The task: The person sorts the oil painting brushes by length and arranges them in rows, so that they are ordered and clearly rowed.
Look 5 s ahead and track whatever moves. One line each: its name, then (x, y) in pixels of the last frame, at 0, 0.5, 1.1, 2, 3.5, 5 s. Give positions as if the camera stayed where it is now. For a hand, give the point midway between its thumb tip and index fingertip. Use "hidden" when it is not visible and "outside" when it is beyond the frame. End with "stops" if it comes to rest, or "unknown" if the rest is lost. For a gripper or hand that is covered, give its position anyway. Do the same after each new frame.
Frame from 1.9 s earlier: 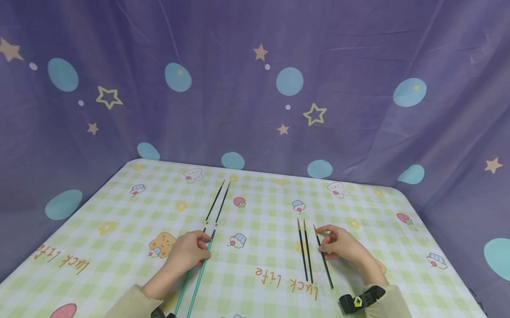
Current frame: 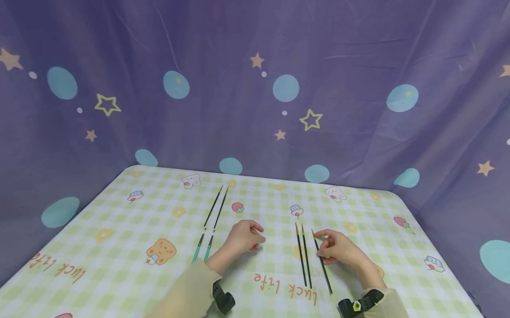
short black paintbrush: (300, 254) (300, 254) (302, 255) (297, 252) (285, 244) (265, 223)
left hand: (259, 236) (285, 240) (294, 239) (293, 241) (285, 228) (261, 211)

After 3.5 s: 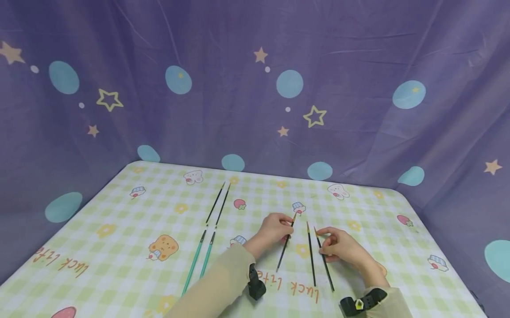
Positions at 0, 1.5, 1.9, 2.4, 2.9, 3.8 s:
short black paintbrush: (287, 241) (267, 220) (258, 217) (241, 211) (232, 206) (233, 203)
left hand: (287, 226) (263, 209) (253, 205) (238, 199) (229, 196) (227, 196)

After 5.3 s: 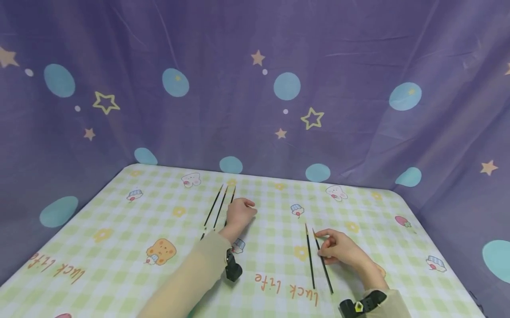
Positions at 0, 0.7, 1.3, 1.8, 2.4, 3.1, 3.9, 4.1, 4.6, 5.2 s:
short black paintbrush: (310, 256) (310, 256) (310, 255) (308, 256) (302, 254) (294, 248) (266, 224) (258, 219) (243, 212) (239, 209)
left hand: (249, 207) (286, 233) (301, 245) (301, 245) (299, 248) (292, 236) (263, 212) (255, 207) (240, 201) (236, 201)

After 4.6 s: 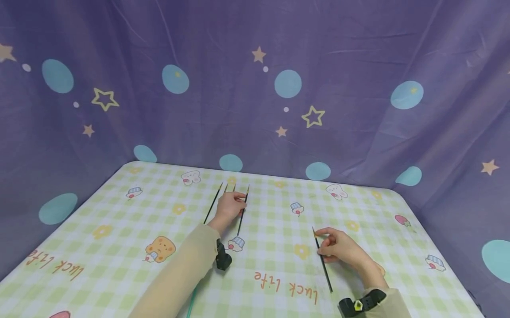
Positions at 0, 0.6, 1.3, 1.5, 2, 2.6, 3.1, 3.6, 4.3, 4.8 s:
short black paintbrush: (322, 259) (322, 259) (321, 260) (321, 260) (324, 259) (316, 247) (291, 231) (270, 218) (249, 210) (248, 208)
right hand: (309, 241) (310, 241) (309, 243) (309, 244) (310, 244) (304, 233) (283, 218) (262, 206) (244, 200) (242, 201)

